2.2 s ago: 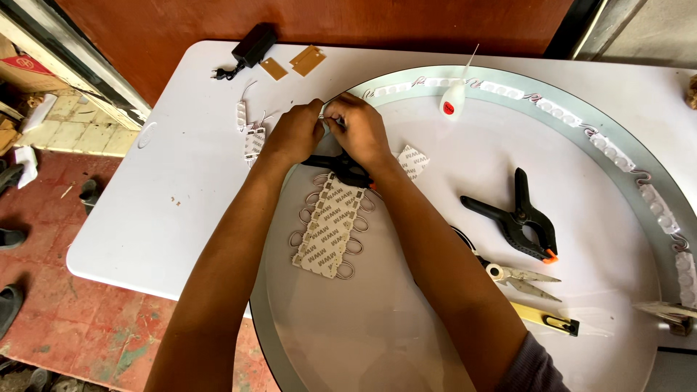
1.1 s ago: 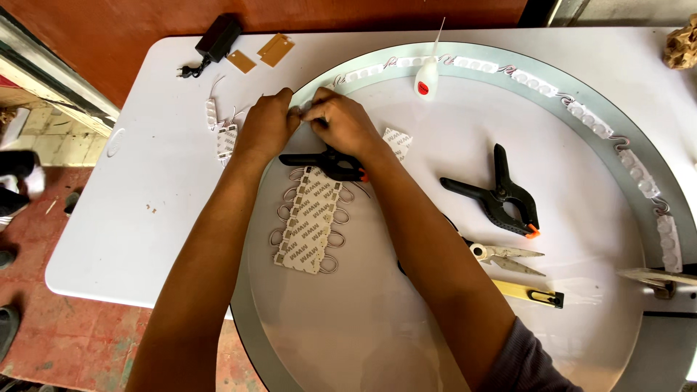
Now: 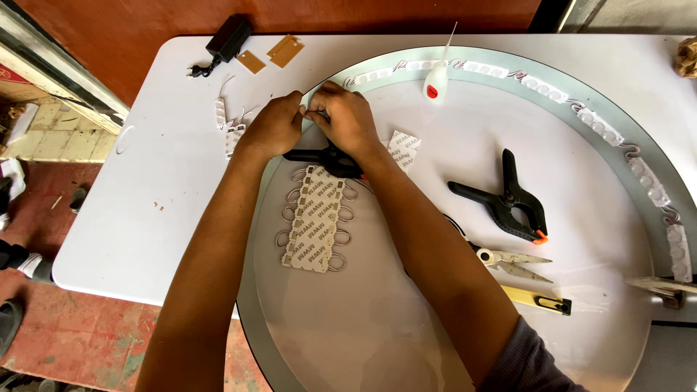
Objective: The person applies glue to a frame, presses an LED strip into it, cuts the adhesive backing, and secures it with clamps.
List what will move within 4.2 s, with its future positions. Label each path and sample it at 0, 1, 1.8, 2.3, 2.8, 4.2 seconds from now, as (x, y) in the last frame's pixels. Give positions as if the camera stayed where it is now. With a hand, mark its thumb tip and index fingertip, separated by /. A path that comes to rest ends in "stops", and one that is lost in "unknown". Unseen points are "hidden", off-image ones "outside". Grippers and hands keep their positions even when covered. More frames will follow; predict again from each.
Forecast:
right hand: (312, 115)/(314, 113) (308, 112)/(313, 109) (310, 113)/(309, 111) (311, 116)/(307, 118) (317, 123)/(313, 126) (330, 120)/(319, 118)

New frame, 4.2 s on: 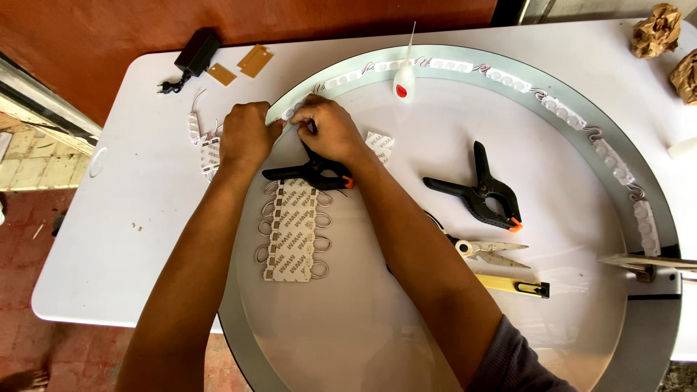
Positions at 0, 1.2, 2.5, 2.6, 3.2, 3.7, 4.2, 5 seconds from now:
white glue bottle with red label: (404, 84) (404, 84) (402, 70) (390, 64) (335, 104) (351, 83) (342, 90) (342, 91)
right hand: (302, 126)/(291, 125) (297, 131)/(285, 131) (392, 80)/(402, 67) (377, 65)/(389, 46) (334, 107)/(324, 85) (344, 85)/(343, 79) (336, 95)/(337, 90) (336, 94)/(336, 89)

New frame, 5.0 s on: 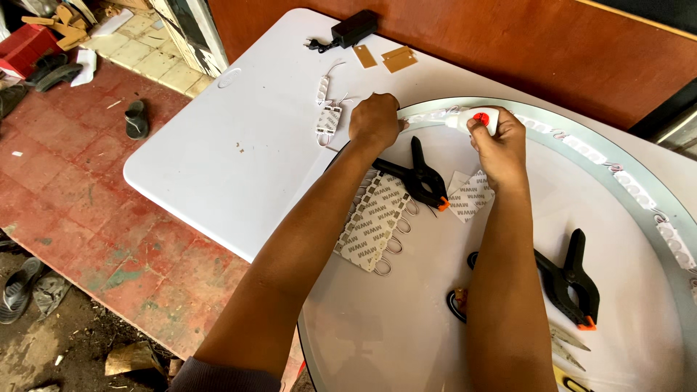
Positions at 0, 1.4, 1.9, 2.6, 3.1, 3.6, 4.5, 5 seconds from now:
white glue bottle with red label: (477, 121) (496, 127) (502, 131) stops
left hand: (399, 122)/(393, 114) (399, 123)/(395, 113) (397, 124)/(393, 115) (396, 119)/(393, 118) (385, 144)/(378, 120) (334, 170)/(350, 137) (353, 141)/(362, 125) (357, 134)/(367, 124)
right hand: (472, 121)/(474, 117) (480, 133)/(510, 113) (461, 110)/(468, 118) (408, 126)/(413, 123) (410, 126)/(421, 112) (413, 128)/(417, 102) (425, 118)/(435, 96) (414, 185)/(415, 164)

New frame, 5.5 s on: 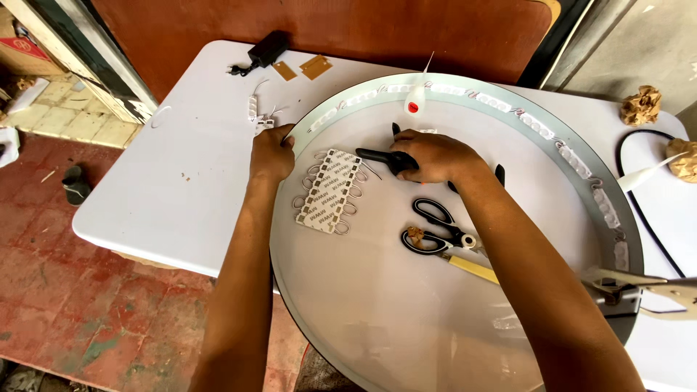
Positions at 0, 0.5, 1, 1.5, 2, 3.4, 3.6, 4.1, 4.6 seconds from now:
large round frame with grey rim: (455, 234) (460, 230) (452, 231) (443, 220) (441, 213) (456, 218) (446, 210) (454, 194) (454, 194)
sheet of LED modules with printed adhesive backing: (329, 192) (329, 192) (329, 192) (329, 192) (329, 192) (329, 192) (329, 192) (382, 232) (387, 227)
small crumpled brown paper: (414, 235) (414, 235) (414, 235) (414, 235) (414, 235) (456, 224) (460, 215) (485, 208) (496, 209)
left hand: (289, 138)/(297, 127) (290, 148)/(297, 130) (277, 164)/(293, 136) (271, 190)/(276, 165) (292, 201)/(288, 177) (346, 233)/(353, 229) (348, 228)/(352, 225) (378, 221)/(370, 203) (388, 195)/(397, 193)
right hand: (400, 175)/(393, 151) (370, 259)/(373, 241) (377, 379)/(370, 368) (430, 386)/(414, 377) (470, 375)/(462, 368) (449, 229)/(445, 225) (447, 222)/(456, 224) (451, 230)/(453, 226) (454, 235)/(457, 233)

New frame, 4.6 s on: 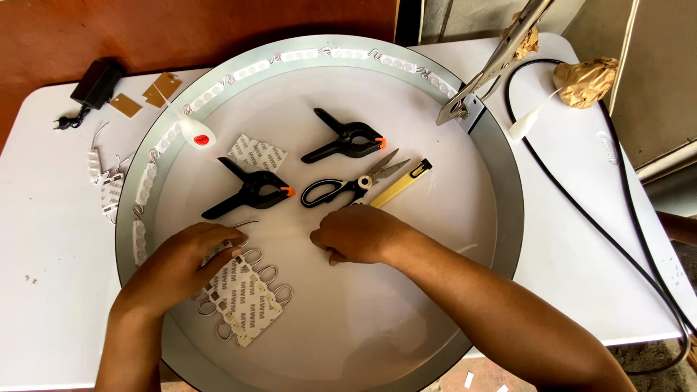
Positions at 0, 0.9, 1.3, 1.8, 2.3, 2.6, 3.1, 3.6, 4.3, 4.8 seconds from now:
sheet of LED modules with printed adhesive backing: (240, 294) (322, 276) (312, 252) (306, 265) (332, 244) (342, 235) (343, 242) (354, 220) (343, 218) (347, 218)
yellow utility knife: (396, 186) (431, 190) (401, 203) (397, 190) (407, 187) (378, 168) (356, 171) (424, 257) (374, 302) (372, 310)
small crumpled brown paper: (327, 250) (353, 231) (353, 231) (353, 231) hidden hidden hidden hidden hidden hidden
black and white handled scissors: (365, 182) (365, 182) (365, 182) (362, 182) (385, 155) stops
left hand: (234, 251)/(249, 238) (283, 262)/(284, 253) (269, 250)/(256, 245) (265, 283)/(285, 239) (295, 269)/(274, 258) (311, 271)/(284, 256) (307, 284)/(302, 259) (321, 294)/(367, 227) (321, 291)/(364, 227) (324, 289)/(365, 226)
right hand: (333, 256)/(336, 250) (404, 200)/(390, 191) (410, 205)/(399, 200) (372, 189)/(373, 192) (394, 207)/(373, 182) (366, 171)/(347, 136) (351, 187)/(328, 161) (392, 241)/(381, 230) (347, 287)/(321, 268) (338, 291)/(324, 271)

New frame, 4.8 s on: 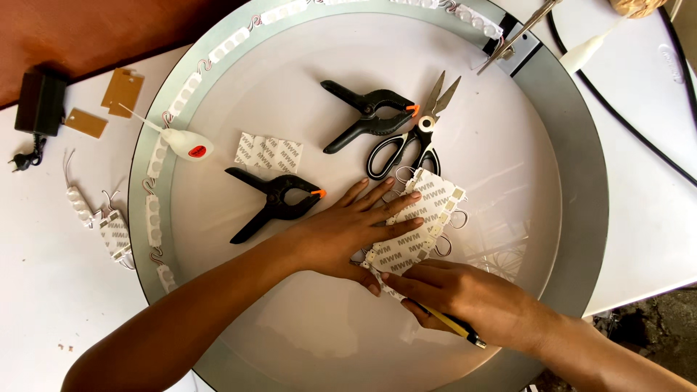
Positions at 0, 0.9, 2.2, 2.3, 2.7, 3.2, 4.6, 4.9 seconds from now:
yellow utility knife: (438, 313) (472, 334) (444, 305) (444, 306) (441, 306) (469, 319) (455, 290) (483, 301)
left hand: (381, 294)/(421, 221) (381, 294)/(421, 221) (386, 278)/(419, 223) (386, 279)/(419, 224) (386, 280)/(418, 225) (385, 278)/(418, 222) (397, 260)/(416, 210) (396, 259)/(416, 210)
right hand: (405, 307)/(385, 284) (438, 323)/(408, 297) (417, 298)/(392, 271) (417, 302)/(393, 272) (417, 304)/(389, 276) (452, 311)/(412, 286) (437, 287)/(401, 260) (464, 294)/(419, 272)

